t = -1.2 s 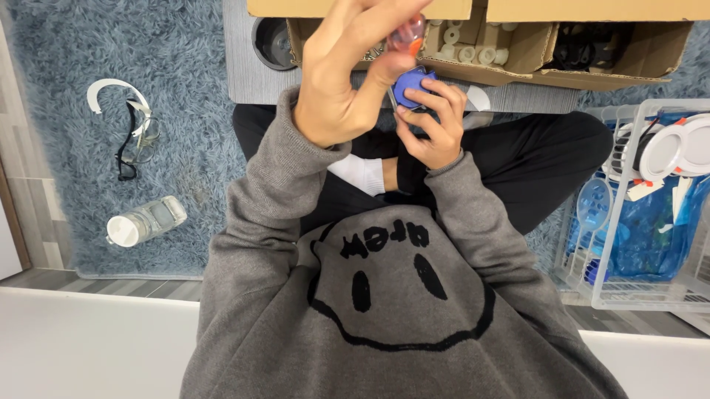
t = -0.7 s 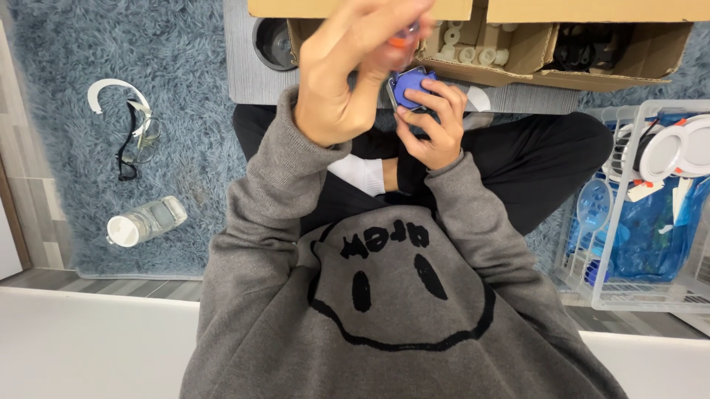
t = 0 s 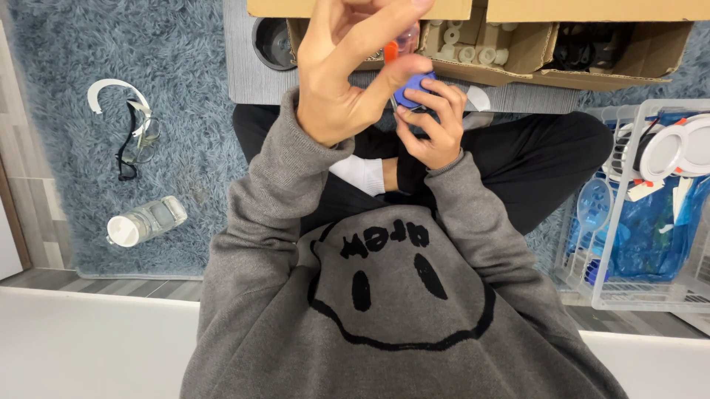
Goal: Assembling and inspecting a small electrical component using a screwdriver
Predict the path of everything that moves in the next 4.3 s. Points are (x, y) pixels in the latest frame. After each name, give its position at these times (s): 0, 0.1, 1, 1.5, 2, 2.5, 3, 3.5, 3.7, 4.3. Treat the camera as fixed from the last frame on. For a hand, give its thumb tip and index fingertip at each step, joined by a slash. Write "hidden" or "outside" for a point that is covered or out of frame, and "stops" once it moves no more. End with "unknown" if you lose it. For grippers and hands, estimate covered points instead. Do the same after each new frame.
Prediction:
screwdriver with translucent orange-red handle: (401, 44) (403, 35) (405, 34) (402, 39) (402, 40) (403, 42) (357, 141) (364, 129) (366, 126) (371, 117)
white electrical socket with blue cap: (413, 91) (410, 90) (410, 89) (410, 89) (410, 88) (412, 90) (412, 90) (415, 90) (413, 89) (417, 131)
left hand: (419, 56)/(415, 5) (400, 46)/(406, 1) (402, 47)/(411, 3) (404, 49)/(411, 1) (396, 45)/outside (411, 53)/(412, 1) (372, 153)/(368, 129) (390, 160)/(409, 156) (399, 169)/(416, 165) (389, 153)/(396, 127)
right hand: (400, 108)/(402, 115) (399, 108)/(402, 115) (398, 108)/(401, 115) (398, 109)/(401, 115) (398, 107)/(402, 115) (398, 108)/(402, 116) (398, 111)/(401, 113) (406, 111)/(446, 73) (395, 112)/(442, 67) (407, 151)/(438, 97)

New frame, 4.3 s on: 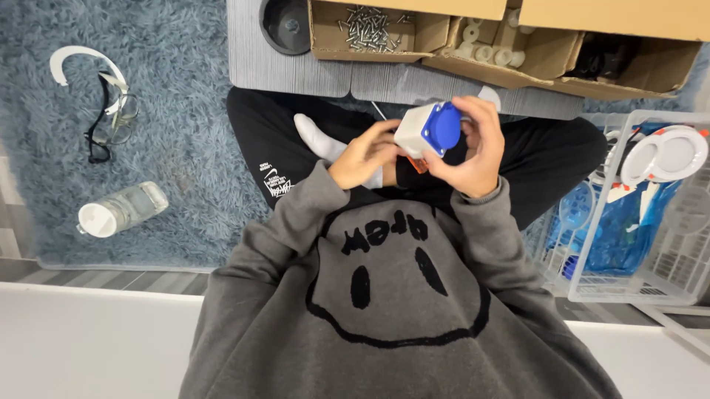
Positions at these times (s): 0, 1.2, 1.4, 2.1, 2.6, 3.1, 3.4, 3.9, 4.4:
white electrical socket with blue cap: (428, 130) (421, 152) (423, 153) (421, 154) (402, 135) (411, 147) (419, 155) (423, 161) (435, 161)
left hand: (395, 150)/(403, 123) (415, 181)/(417, 129) (419, 188)/(422, 133) (415, 174)/(417, 141) (407, 160)/(373, 128) (422, 178)/(379, 138) (424, 180)/(406, 142) (417, 181)/(416, 124) (431, 187)/(433, 136)
right hand: (420, 150)/(457, 97) (432, 179)/(443, 117) (431, 166)/(438, 119) (435, 171)/(433, 120) (420, 154)/(430, 145) (431, 154)/(435, 144) (466, 161)/(447, 123) (417, 187)/(434, 141) (431, 174)/(447, 132)

